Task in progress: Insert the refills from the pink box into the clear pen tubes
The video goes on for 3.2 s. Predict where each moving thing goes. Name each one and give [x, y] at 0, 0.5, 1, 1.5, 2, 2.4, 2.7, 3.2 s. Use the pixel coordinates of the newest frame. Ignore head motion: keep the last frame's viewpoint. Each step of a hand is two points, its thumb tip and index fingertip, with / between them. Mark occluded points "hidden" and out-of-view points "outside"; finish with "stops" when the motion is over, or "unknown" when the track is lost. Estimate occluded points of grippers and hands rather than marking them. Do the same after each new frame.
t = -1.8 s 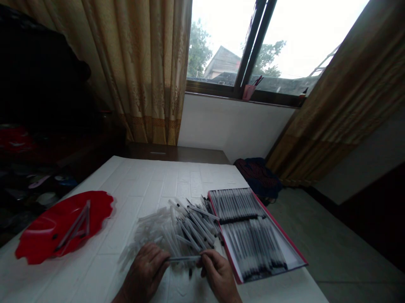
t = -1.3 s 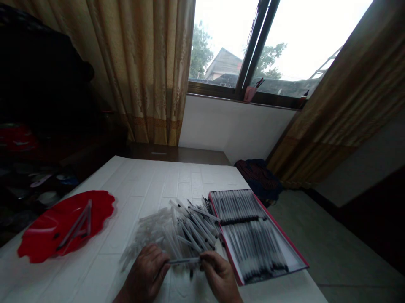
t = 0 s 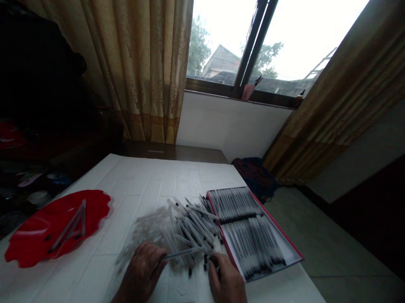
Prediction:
clear pen tube: [181, 253] [184, 255] [168, 240] [167, 237] [181, 248] [181, 253] [182, 257] [184, 259]
black pen refill: [185, 252] [189, 253] [219, 227] hidden hidden hidden hidden hidden
left hand: [164, 261]/[166, 257] [165, 262]/[167, 258] [157, 253]/[158, 244] [157, 253]/[158, 244] [163, 258]/[166, 251] [166, 259]/[169, 254] [167, 262]/[171, 262] [164, 257]/[159, 283]
right hand: [212, 261]/[208, 258] [207, 253]/[204, 248] [230, 230]/[230, 231] [213, 233]/[213, 232] [202, 243]/[198, 244] [197, 245]/[193, 252] [199, 247]/[193, 251] [212, 246]/[206, 247]

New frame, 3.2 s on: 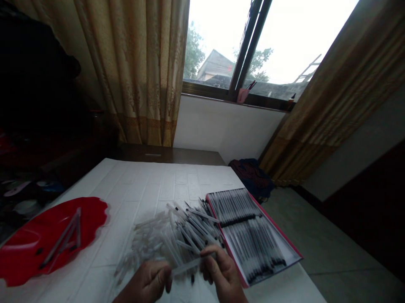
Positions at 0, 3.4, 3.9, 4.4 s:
right hand: [215, 252]/[208, 252] [206, 261]/[194, 271] [199, 267]/[194, 283] [201, 271]/[196, 269]

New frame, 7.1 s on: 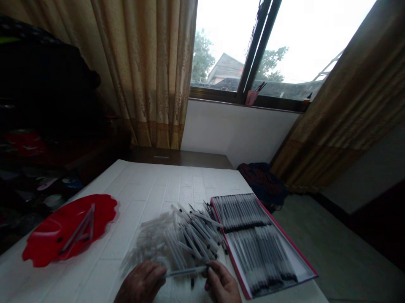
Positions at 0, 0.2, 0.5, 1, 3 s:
clear pen tube: [185, 272] [185, 272] [185, 272] [183, 271] [177, 268]

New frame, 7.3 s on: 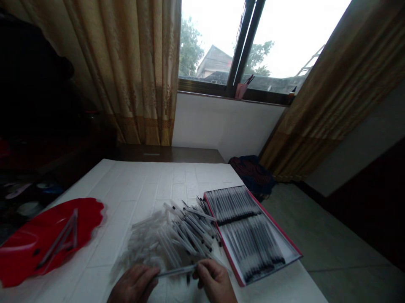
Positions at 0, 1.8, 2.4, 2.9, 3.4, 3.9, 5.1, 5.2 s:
clear pen tube: [176, 271] [178, 270] [178, 271] [177, 271] [176, 271] [178, 269] [176, 266] [173, 262]
black pen refill: [178, 270] [180, 270] [181, 270] [180, 270] [179, 271] [181, 268] [188, 263] [199, 255]
right hand: [197, 263]/[194, 274] [201, 263]/[195, 264] [202, 262]/[197, 263] [202, 262]/[197, 263] [203, 262]/[198, 262] [204, 262]/[198, 260] [208, 254]/[205, 258] [218, 247]/[216, 249]

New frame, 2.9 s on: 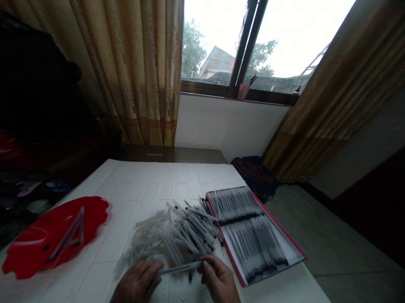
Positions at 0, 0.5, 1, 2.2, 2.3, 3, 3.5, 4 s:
clear pen tube: [179, 268] [179, 269] [180, 267] [179, 264] [176, 260] [166, 251] [177, 268] [228, 227]
black pen refill: [182, 268] [181, 268] [183, 266] [189, 261] [200, 253] hidden hidden hidden
left hand: [160, 282]/[162, 266] [160, 283]/[162, 267] [158, 283]/[163, 269] [154, 280]/[158, 266] [150, 276]/[154, 262] [144, 270]/[148, 257] [159, 282]/[162, 267] [129, 262]/[134, 275]
right hand: [204, 260]/[199, 262] [204, 261]/[200, 260] [206, 260]/[200, 259] [209, 253]/[207, 256] [219, 246]/[218, 249] [210, 239]/[209, 240] [194, 253]/[187, 260] [236, 233]/[232, 232]

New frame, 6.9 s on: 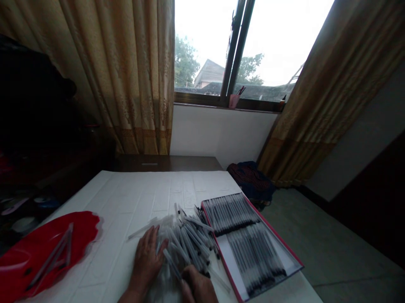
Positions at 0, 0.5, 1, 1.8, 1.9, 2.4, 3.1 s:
clear pen tube: [174, 267] [176, 240] [187, 258] [182, 265] [181, 272] [181, 273] [180, 277]
pile of clear pen tubes: [171, 245] [176, 232] [177, 231] stops
left hand: [164, 240]/[159, 227] [167, 225]/[165, 215] unknown
right hand: [183, 280]/[180, 279] [183, 254]/[182, 258] [196, 278]/[192, 282] [189, 270]/[186, 269] [190, 272]/[187, 267] [197, 269]/[194, 271] [201, 266]/[197, 264]

